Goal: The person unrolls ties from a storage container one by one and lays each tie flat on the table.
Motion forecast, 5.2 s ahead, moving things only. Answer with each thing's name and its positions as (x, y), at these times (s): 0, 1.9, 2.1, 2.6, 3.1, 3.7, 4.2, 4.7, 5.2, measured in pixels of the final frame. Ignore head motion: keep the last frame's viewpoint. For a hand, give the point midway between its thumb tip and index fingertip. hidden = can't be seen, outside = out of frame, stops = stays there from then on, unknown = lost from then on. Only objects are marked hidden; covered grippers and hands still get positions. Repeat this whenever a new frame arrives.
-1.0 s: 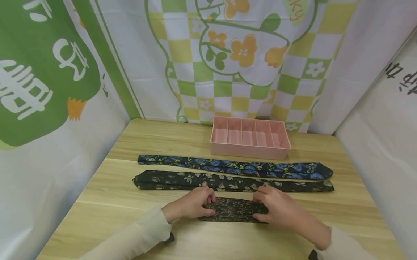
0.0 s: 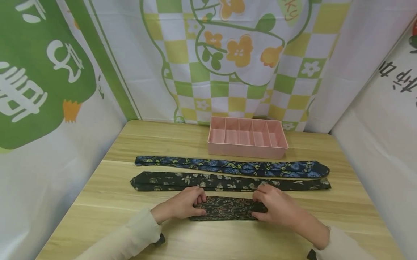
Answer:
left hand: (201, 204) (192, 203) (192, 203) (190, 203) (183, 204) (181, 204) (175, 204) (171, 204) (165, 204)
right hand: (247, 206) (271, 202) (279, 203) (266, 201) (274, 201) (264, 201) (277, 201) (268, 200) (275, 200)

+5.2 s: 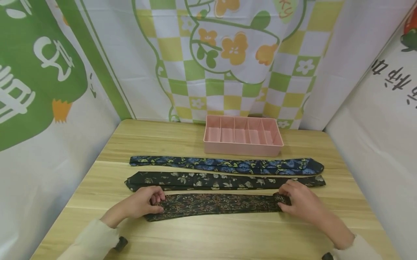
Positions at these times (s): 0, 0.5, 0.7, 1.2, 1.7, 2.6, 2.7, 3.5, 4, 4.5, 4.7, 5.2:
dark red-and-green paisley tie: (219, 204) (219, 203) (217, 203) (218, 202) (216, 202) (220, 202) (220, 202) (226, 202) (225, 202) (228, 202) stops
left hand: (161, 204) (158, 204) (158, 204) (152, 204) (152, 204) (148, 203) (148, 203) (147, 202) (147, 202) (144, 203) (141, 203) (139, 203)
right hand: (271, 198) (273, 197) (267, 197) (280, 196) (272, 194) (292, 194) (287, 194) (307, 195) (297, 195) (312, 193) (317, 192) (316, 191)

